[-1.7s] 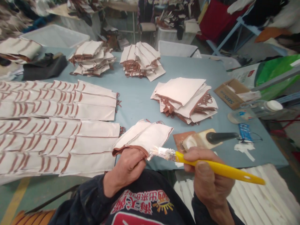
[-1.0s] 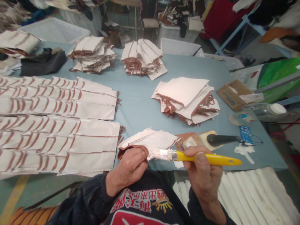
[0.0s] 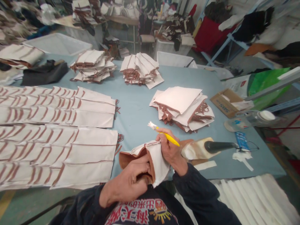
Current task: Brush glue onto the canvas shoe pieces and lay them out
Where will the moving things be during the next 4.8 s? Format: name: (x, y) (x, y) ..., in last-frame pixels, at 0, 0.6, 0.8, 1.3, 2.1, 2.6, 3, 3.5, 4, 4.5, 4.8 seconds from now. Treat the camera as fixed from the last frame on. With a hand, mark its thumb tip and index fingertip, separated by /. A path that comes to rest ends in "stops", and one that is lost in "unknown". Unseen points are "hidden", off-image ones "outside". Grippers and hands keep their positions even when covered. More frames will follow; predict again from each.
yellow-handled glue brush: (164, 134) (193, 144) (182, 146) (194, 154) (191, 174) (202, 161) (187, 131) (182, 127) (175, 136) (203, 158) (204, 166)
white canvas shoe piece with brown lining: (148, 161) (149, 149) (148, 156) (149, 156) (144, 139) (149, 149) (148, 147) (153, 147) (156, 148) (153, 157) (156, 163)
left hand: (146, 182)/(150, 184) (149, 147)/(142, 152) (149, 149)/(144, 155) (148, 152)/(143, 158) (141, 155)/(147, 162) (142, 158)/(150, 164) (146, 158)/(150, 168) (144, 165)/(149, 164) unknown
right hand: (162, 133)/(156, 131) (190, 138)/(176, 140) (177, 144)/(167, 145) (182, 147)/(170, 146) (181, 168)/(171, 171) (190, 158)/(180, 159) (183, 129)/(176, 127) (176, 127)/(172, 125) (171, 136)/(166, 132) (192, 152)/(182, 155) (191, 160)/(180, 157)

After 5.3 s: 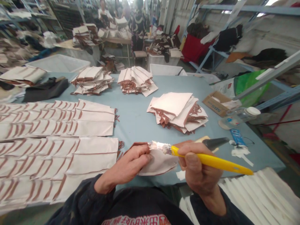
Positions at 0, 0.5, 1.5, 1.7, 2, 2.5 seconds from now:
yellow-handled glue brush: (199, 158) (202, 156) (183, 142) (187, 140) (184, 143) (187, 146)
white canvas shoe piece with brown lining: (155, 159) (152, 141) (148, 138) (148, 140) (150, 139) (149, 142)
left hand: (151, 156)/(145, 164) (148, 158)/(149, 167) (146, 153)/(148, 161) (146, 153)/(148, 160) (146, 153)/(148, 161) (144, 143)/(142, 149)
right hand: (182, 151)/(174, 152) (188, 150)/(181, 153) (178, 138)/(173, 145) (181, 134)/(175, 140) (176, 138)/(171, 145) (189, 138)/(182, 146)

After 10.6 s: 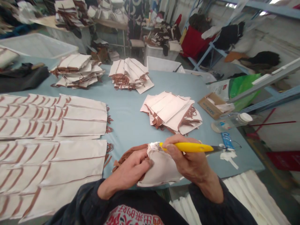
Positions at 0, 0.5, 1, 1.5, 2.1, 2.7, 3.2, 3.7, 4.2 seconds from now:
yellow-handled glue brush: (180, 147) (200, 157) (202, 174) (191, 177) (175, 192) (184, 174) (166, 190) (175, 181) (187, 171)
white canvas shoe piece with brown lining: (155, 166) (160, 171) (161, 170) (157, 169) (154, 157) (138, 147) (139, 152) (150, 157) (145, 157)
left hand: (156, 160)/(153, 167) (157, 167)/(152, 171) (153, 163)/(155, 165) (152, 164)/(155, 161) (146, 165)/(146, 172) (134, 168)/(140, 173) (134, 174)/(140, 178) (137, 173)/(135, 187) (139, 177)/(145, 185)
right hand: (168, 145)/(165, 150) (186, 151)/(176, 155) (188, 168)/(179, 166) (180, 169)/(173, 171) (165, 188)/(156, 186) (171, 167)/(165, 169) (156, 178)/(150, 188) (175, 171)/(164, 180) (182, 161)/(175, 167)

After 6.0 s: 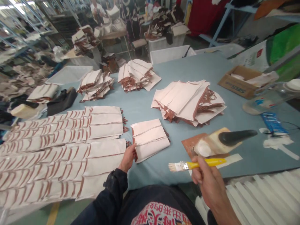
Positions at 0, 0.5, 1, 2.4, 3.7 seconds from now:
yellow-handled glue brush: (197, 164) (187, 149) (170, 145) (176, 195) (177, 165)
white canvas shoe piece with brown lining: hidden (150, 141) (155, 157) (149, 152) (163, 179)
right hand: (199, 155)/(192, 163) (186, 142)/(181, 149) (162, 141)/(159, 150) (160, 176)/(156, 183) (167, 159)/(163, 163)

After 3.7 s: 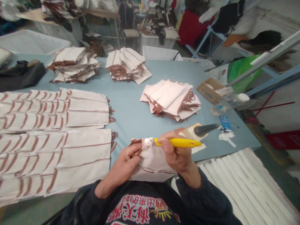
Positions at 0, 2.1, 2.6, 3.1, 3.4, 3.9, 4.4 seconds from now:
yellow-handled glue brush: (171, 142) (188, 148) (190, 153) (197, 149) (190, 146) (177, 151) (185, 140)
white canvas shoe piece with brown lining: (152, 161) (141, 148) (149, 144) (144, 139) (141, 138) (139, 140) (148, 146)
left hand: (139, 159)/(148, 157) (133, 157)/(126, 166) (139, 144)/(133, 152) (140, 150)/(139, 158) (136, 154)/(143, 159) (134, 157)/(143, 161) (141, 143)/(141, 147)
right hand: (163, 138)/(158, 143) (188, 147)/(185, 146) (190, 153)/(188, 153) (203, 137)/(196, 147) (190, 136)/(180, 148) (174, 143)/(168, 155) (192, 129)/(181, 139)

